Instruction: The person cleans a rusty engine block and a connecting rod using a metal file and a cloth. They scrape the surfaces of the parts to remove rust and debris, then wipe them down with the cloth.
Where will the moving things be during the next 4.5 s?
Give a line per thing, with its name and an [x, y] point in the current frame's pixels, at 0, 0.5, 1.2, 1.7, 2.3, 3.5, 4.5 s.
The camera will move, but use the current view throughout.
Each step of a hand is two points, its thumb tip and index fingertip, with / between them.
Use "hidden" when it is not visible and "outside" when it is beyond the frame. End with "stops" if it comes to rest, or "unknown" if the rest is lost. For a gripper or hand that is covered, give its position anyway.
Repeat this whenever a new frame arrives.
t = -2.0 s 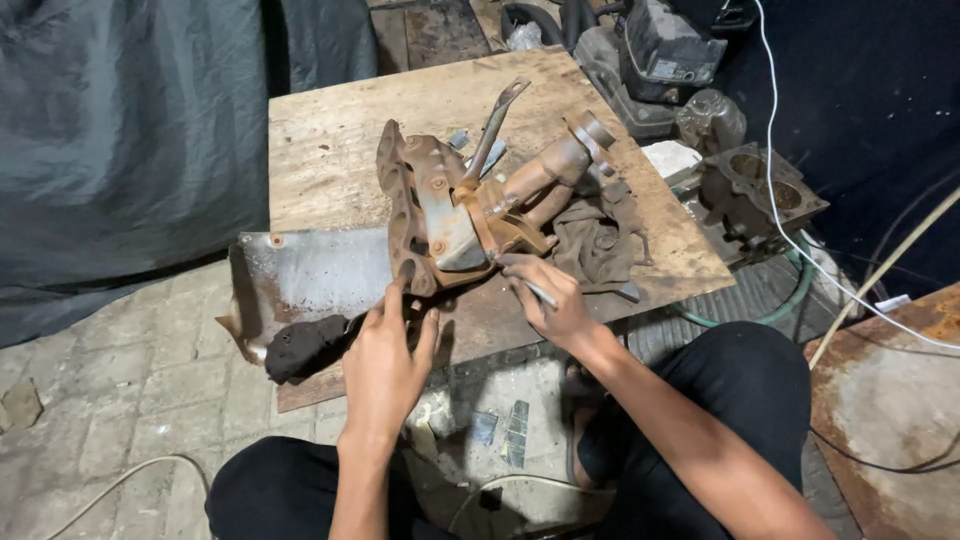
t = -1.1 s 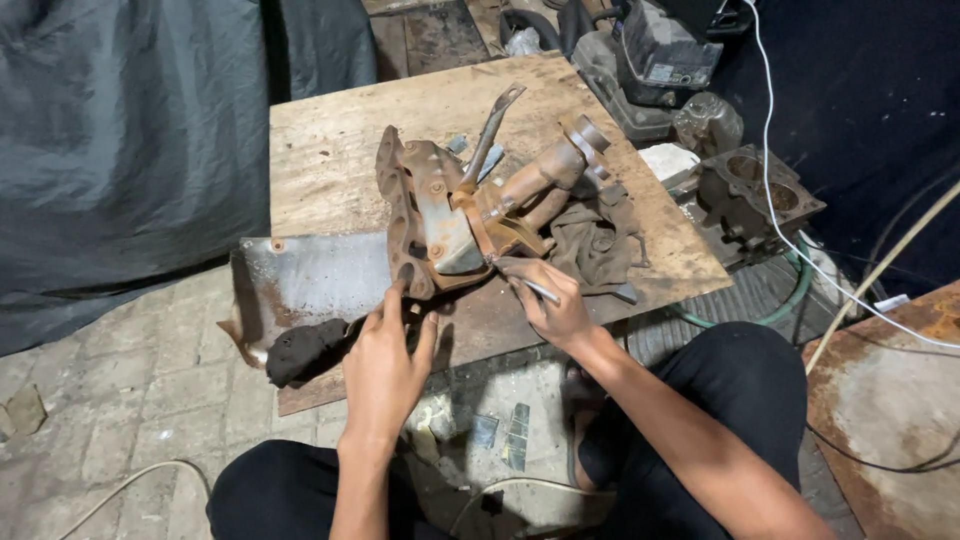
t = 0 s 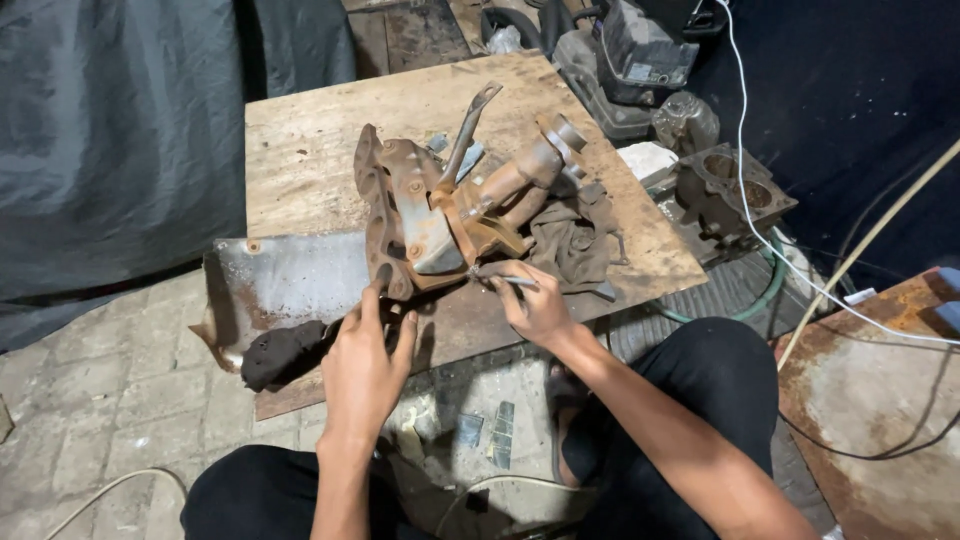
slim metal file tool: [507, 279] [511, 279] [503, 282] [520, 295] [508, 295] [491, 283] [492, 289]
right hand: [494, 272]/[491, 279] [499, 272]/[493, 273] [485, 274]/[484, 275] [504, 279]/[497, 281] [500, 280]/[496, 292] [475, 291]/[472, 290] [476, 291]/[474, 281]

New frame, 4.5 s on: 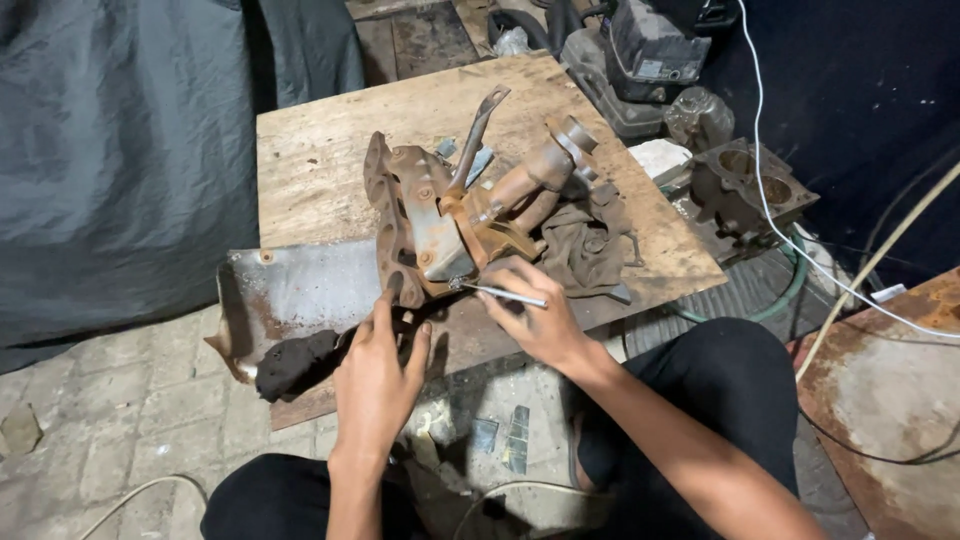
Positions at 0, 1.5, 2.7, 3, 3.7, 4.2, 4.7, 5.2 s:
slim metal file tool: [501, 294] [490, 300] [508, 287] [485, 311] [525, 291] [524, 286] [474, 296] [488, 300]
right hand: [484, 296]/[483, 286] [463, 294]/[465, 296] [494, 285]/[496, 288] [461, 309]/[470, 312] [515, 283]/[497, 286] [513, 280]/[508, 294] [460, 289]/[460, 302] [476, 290]/[480, 306]

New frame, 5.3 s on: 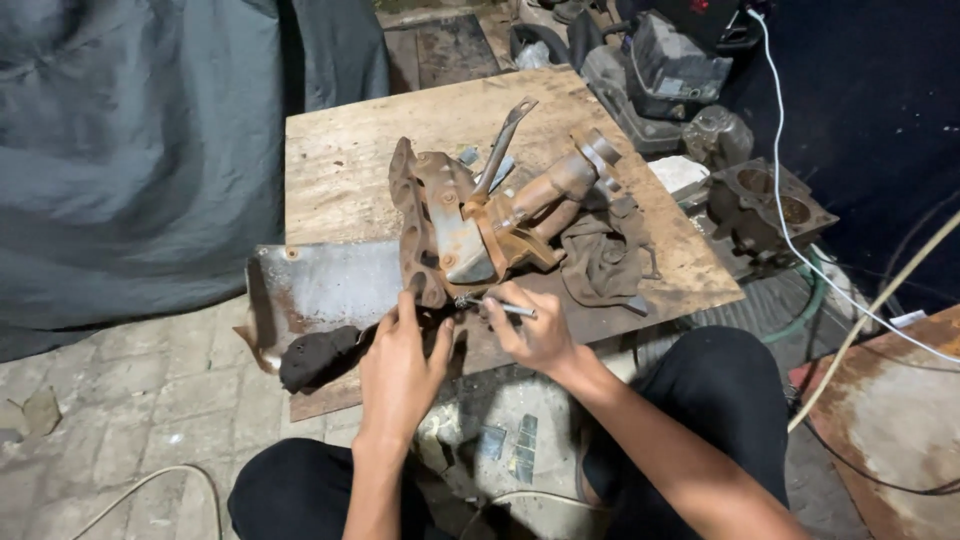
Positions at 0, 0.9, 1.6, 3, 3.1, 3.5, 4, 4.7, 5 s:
slim metal file tool: [498, 306] [519, 260] [499, 276] [526, 280] [542, 274] [538, 282] [545, 299] [533, 309] [540, 293]
right hand: [488, 295]/[487, 306] [509, 251]/[515, 268] [490, 264]/[485, 273] [514, 271]/[506, 276] [536, 266]/[523, 269] [531, 272]/[522, 282] [534, 286]/[522, 295] [525, 290]/[505, 307] [534, 285]/[525, 266]

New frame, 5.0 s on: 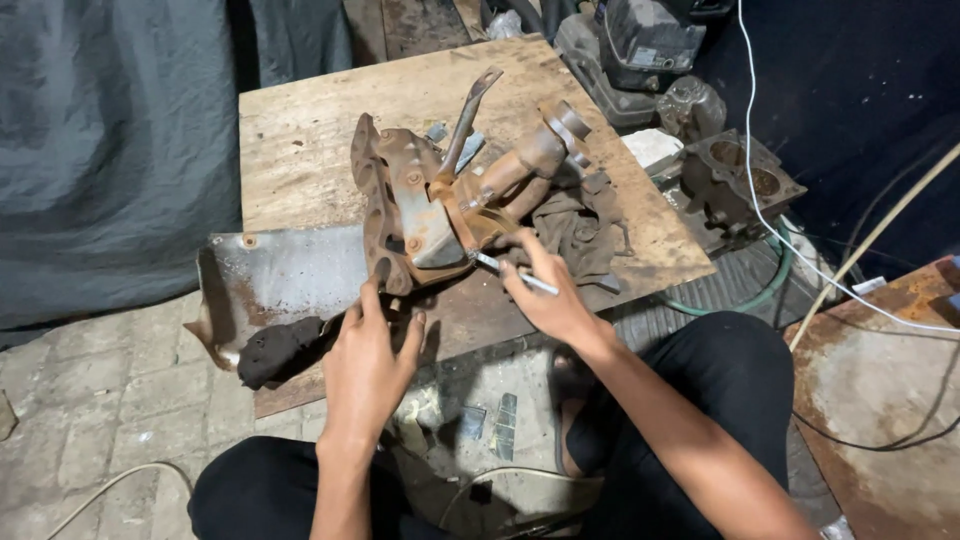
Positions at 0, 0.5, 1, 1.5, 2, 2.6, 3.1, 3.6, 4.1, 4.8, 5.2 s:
slim metal file tool: [516, 274] [517, 283] [499, 297] [504, 284] [500, 285] [503, 277] [522, 278] [517, 280] [518, 280] [505, 288] [517, 279]
right hand: [509, 267]/[499, 248] [500, 281]/[500, 283] [488, 300]/[488, 300] [496, 286]/[492, 267] [492, 283]/[488, 273] [487, 270]/[482, 259] [519, 271]/[496, 267] [515, 273]/[496, 272] [516, 272]/[496, 273] [494, 280]/[473, 284] [512, 271]/[492, 281]

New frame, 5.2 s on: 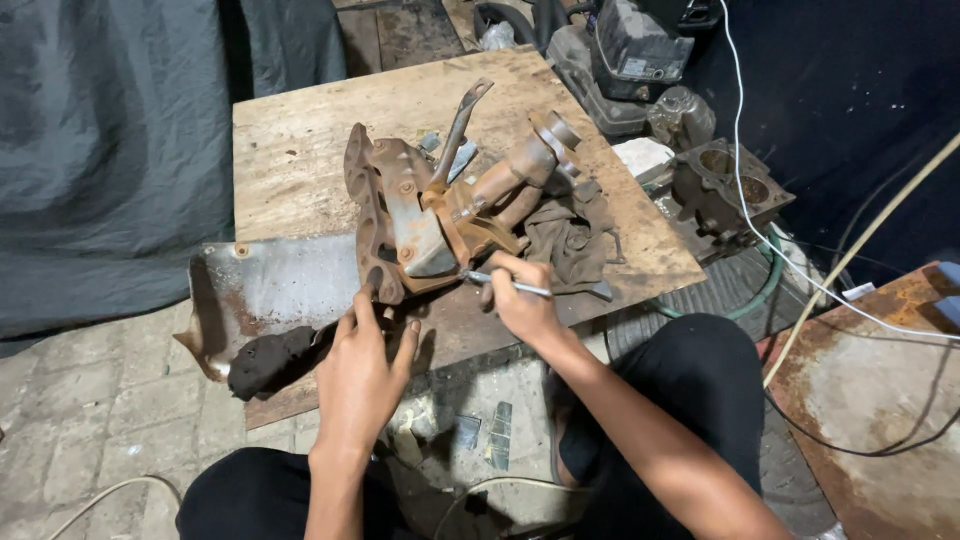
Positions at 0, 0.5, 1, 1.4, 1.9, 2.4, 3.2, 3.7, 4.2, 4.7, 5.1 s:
slim metal file tool: [507, 283] [507, 283] [509, 276] [505, 286] [503, 288] [501, 298] [502, 293] [494, 298] stops
right hand: [502, 276]/[482, 286] [502, 274]/[486, 284] [501, 264]/[485, 279] [497, 275]/[487, 286] [492, 279]/[480, 281] [491, 281]/[482, 305] [492, 285]/[484, 296] [477, 288]/[463, 285] [472, 293]/[458, 288] [469, 281]/[454, 286] [476, 290]/[467, 287]

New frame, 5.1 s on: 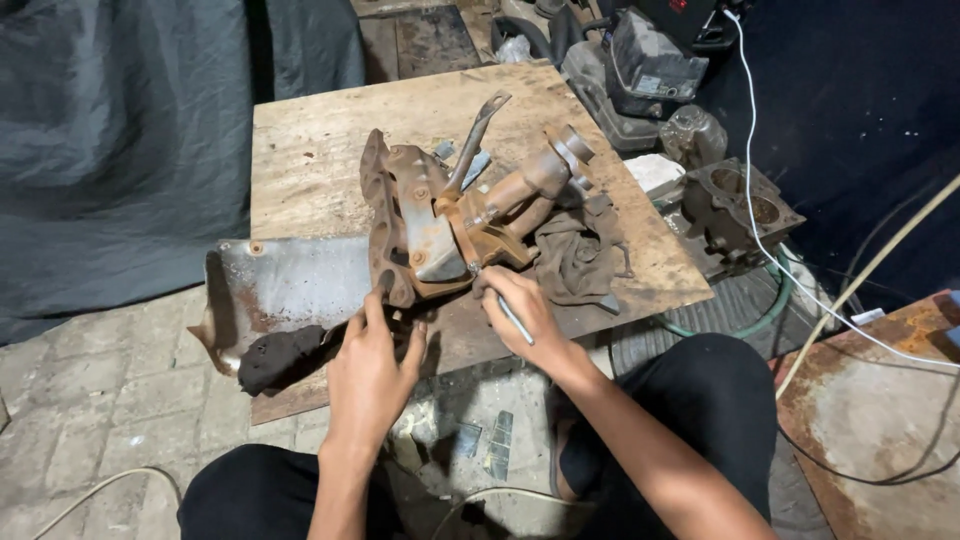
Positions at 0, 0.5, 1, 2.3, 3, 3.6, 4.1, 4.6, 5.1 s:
right hand: [489, 295]/[480, 291] [493, 281]/[482, 282] [483, 300]/[471, 305] [484, 310]/[473, 306] [482, 301]/[468, 308] [490, 293]/[473, 306] [499, 290]/[491, 308] stops

